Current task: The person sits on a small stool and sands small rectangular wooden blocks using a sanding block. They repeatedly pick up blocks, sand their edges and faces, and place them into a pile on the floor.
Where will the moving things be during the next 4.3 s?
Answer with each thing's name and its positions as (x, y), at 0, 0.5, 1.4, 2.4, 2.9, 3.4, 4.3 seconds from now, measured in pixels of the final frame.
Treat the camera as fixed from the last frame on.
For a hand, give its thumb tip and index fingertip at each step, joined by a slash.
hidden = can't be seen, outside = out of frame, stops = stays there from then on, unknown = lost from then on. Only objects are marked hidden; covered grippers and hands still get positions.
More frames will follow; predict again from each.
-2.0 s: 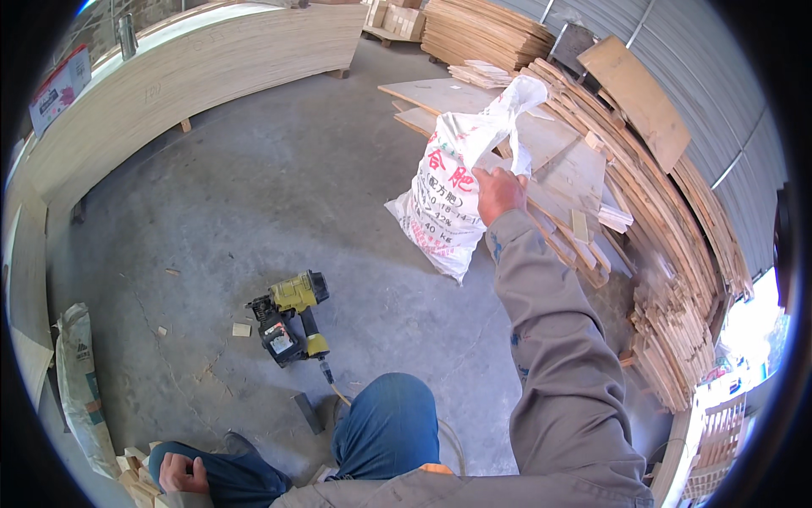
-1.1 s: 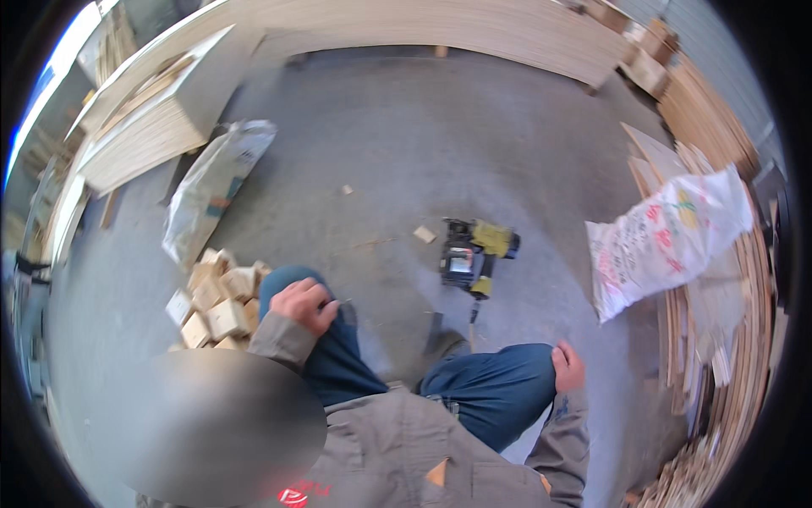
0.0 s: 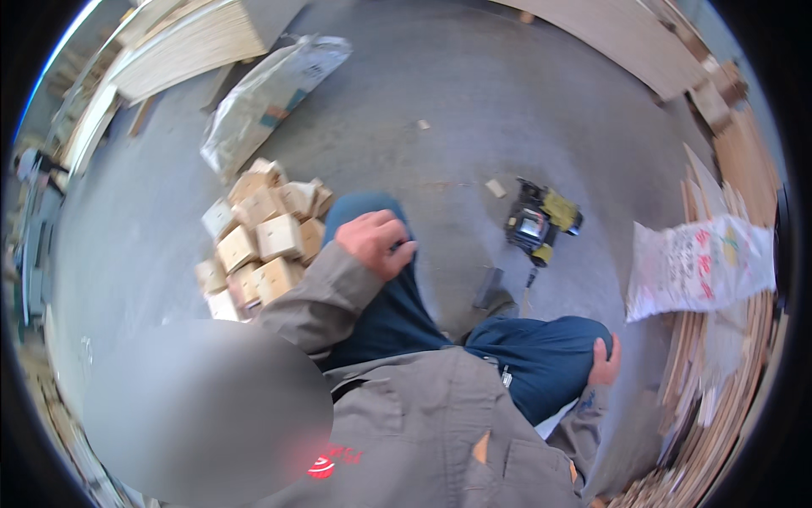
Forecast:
left hand: (409, 247)/(398, 243) (427, 249)/(417, 245) (423, 245)/(413, 243) (418, 235)/(410, 233) (385, 229)/(384, 181) (390, 237)/(394, 188) (405, 219)/(405, 185)
right hand: (598, 342)/(613, 334) (604, 340)/(616, 333) (591, 340)/(609, 335) (592, 340)/(607, 337) (592, 340)/(606, 334) (592, 339)/(606, 333) (596, 317)/(603, 311)

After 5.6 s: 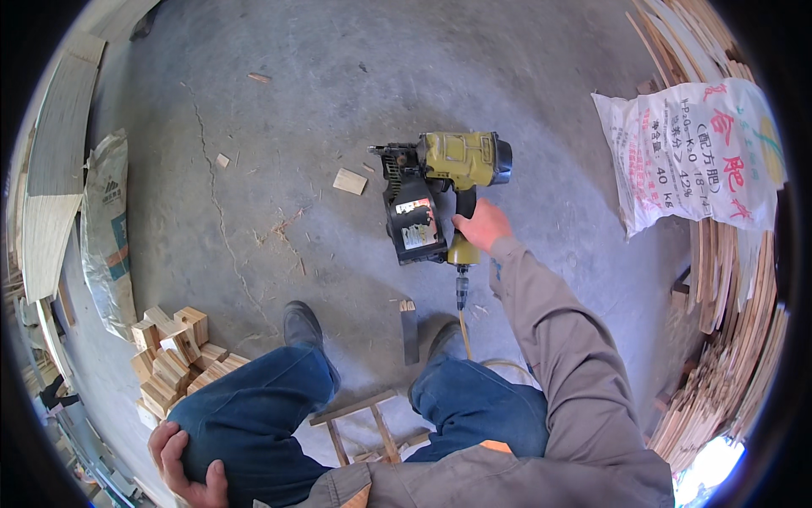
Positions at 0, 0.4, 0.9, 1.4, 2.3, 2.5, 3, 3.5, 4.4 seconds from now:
yellow and black nail gun: (443, 190) (492, 224) (550, 283) stops
dark gray sanding block: (410, 333) (410, 333) (410, 333) (410, 333) (410, 333) (410, 333) (410, 333) (412, 313) (495, 273)
right hand: (457, 223)/(475, 215) (507, 249)/(523, 243) (566, 305)/(583, 307) (564, 225)/(579, 213) (555, 445)/(586, 420) (535, 459)/(570, 428) (396, 332)/(432, 301) (407, 324)/(426, 313) (484, 284)/(499, 273)

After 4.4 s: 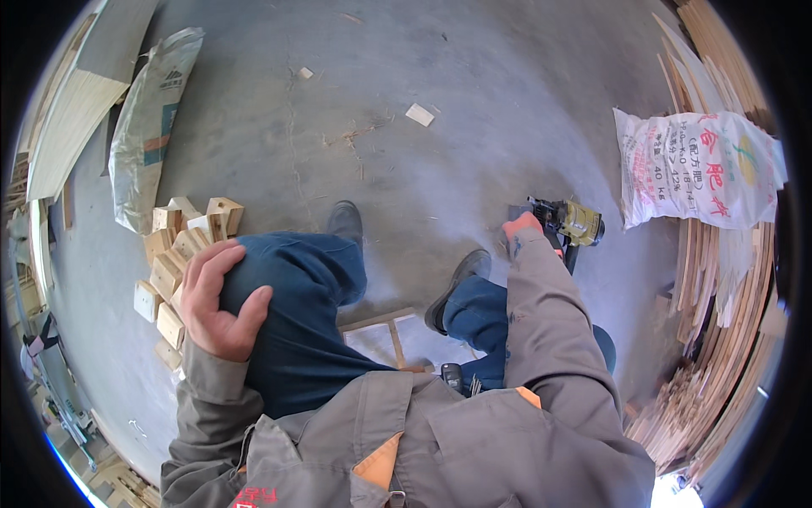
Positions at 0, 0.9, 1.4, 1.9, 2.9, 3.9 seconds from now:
small wooden stool: (383, 338) (383, 338) (383, 338) (380, 355) (357, 405) (333, 412)
left hand: (259, 294)/(237, 250) (309, 372)/(305, 357) (315, 373)/(312, 359) (315, 360)/(310, 351) (289, 335)/(286, 334) (337, 419)/(323, 356)
right hand: (507, 223)/(519, 220) (534, 282)/(550, 244) (551, 245)/(557, 197) (485, 133)/(473, 110) (509, 237)/(502, 218) (507, 422)/(530, 383)

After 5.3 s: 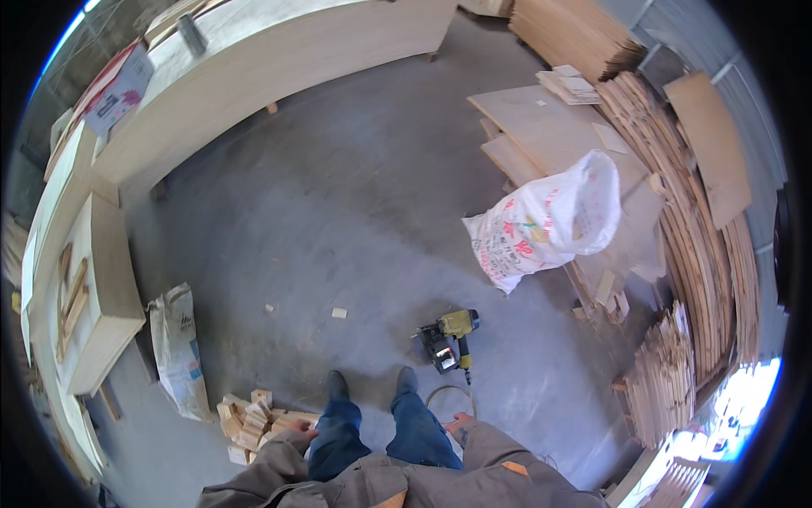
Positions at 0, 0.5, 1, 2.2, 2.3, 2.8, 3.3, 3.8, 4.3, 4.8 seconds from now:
left hand: (319, 431)/(308, 423) (299, 431)/(294, 426) (341, 386)/(333, 380) (403, 360)/(394, 355) (403, 357)/(393, 352) (399, 352)/(389, 347) (445, 378)/(445, 358) (497, 408)/(496, 398) (539, 418)/(542, 410) (552, 496)/(555, 483)
right hand: (444, 425)/(456, 416) (462, 422)/(471, 417) (455, 432)/(460, 428) (405, 466)/(400, 468) (407, 470)/(401, 472) (420, 477)/(413, 476) (411, 501)/(400, 498) outside outside outside

